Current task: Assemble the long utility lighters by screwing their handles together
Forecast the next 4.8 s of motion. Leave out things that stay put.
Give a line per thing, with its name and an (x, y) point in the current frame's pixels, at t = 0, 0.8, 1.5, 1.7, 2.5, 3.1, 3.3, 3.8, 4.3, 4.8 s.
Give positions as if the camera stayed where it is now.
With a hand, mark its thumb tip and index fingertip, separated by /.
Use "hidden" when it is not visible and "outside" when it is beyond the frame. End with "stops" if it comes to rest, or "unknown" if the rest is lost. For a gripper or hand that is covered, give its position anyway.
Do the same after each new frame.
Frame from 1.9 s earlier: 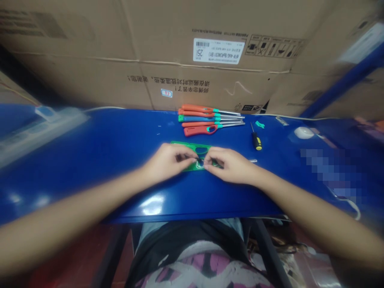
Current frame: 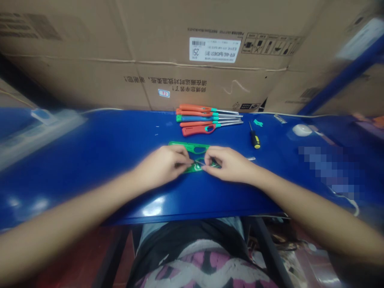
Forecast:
left hand: (190, 166)/(193, 168) (192, 166)/(195, 165) (184, 174)/(196, 169) (183, 172)/(196, 168) (188, 172)/(200, 163) (188, 171)/(202, 166) stops
right hand: (205, 168)/(209, 168) (205, 168)/(209, 168) (206, 169)/(206, 168) (207, 171)/(205, 167) (206, 161)/(206, 164) (209, 167)/(207, 166) (208, 167)/(207, 165) (212, 162)/(211, 162) stops

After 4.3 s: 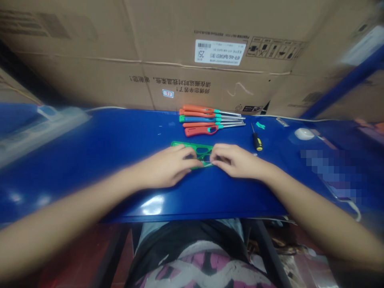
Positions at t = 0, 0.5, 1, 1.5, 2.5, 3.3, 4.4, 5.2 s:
right hand: (214, 162)/(213, 165) (213, 161)/(212, 164) (213, 162)/(211, 164) (212, 162)/(208, 163) (215, 159)/(214, 160) (219, 157)/(213, 158) (213, 164)/(206, 160) (213, 164)/(208, 161)

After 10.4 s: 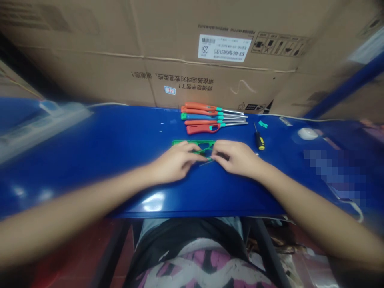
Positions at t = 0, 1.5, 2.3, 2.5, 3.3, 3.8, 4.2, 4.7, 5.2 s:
right hand: (214, 157)/(215, 159) (213, 157)/(211, 160) (213, 157)/(211, 160) (213, 157)/(212, 160) (212, 157)/(212, 160) (212, 157)/(212, 160) (213, 158)/(214, 160) (212, 153)/(212, 157) (258, 125)/(253, 118)

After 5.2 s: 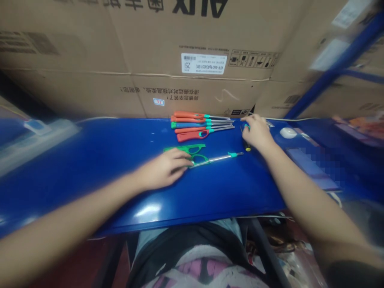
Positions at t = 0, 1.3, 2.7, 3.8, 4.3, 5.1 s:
open green lighter body with metal nozzle: (199, 161) (198, 166) (196, 167) stops
small teal plastic trigger: (247, 126) (197, 155) (197, 162) (194, 166) stops
left hand: (185, 169)/(195, 167) (195, 170)/(195, 163) (189, 172)/(189, 165) stops
right hand: (243, 128)/(239, 122) (200, 159)/(200, 156) (205, 164)/(205, 166) (203, 168)/(202, 172) stops

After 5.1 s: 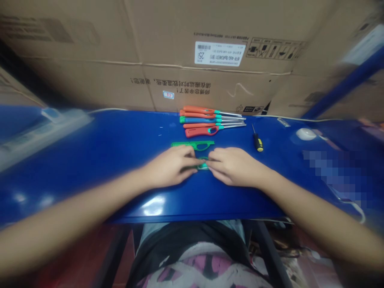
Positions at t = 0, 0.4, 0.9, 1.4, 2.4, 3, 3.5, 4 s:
small translucent igniter piece: (283, 122) (283, 122) (283, 122) (283, 122) (283, 122) hidden hidden (273, 123)
right hand: (211, 168)/(210, 169) (213, 170)/(206, 167) (216, 173)/(215, 174) (214, 169)/(212, 171) (215, 169)/(209, 164) (269, 126)/(276, 118) (269, 125)/(280, 119) (272, 127)/(270, 125)

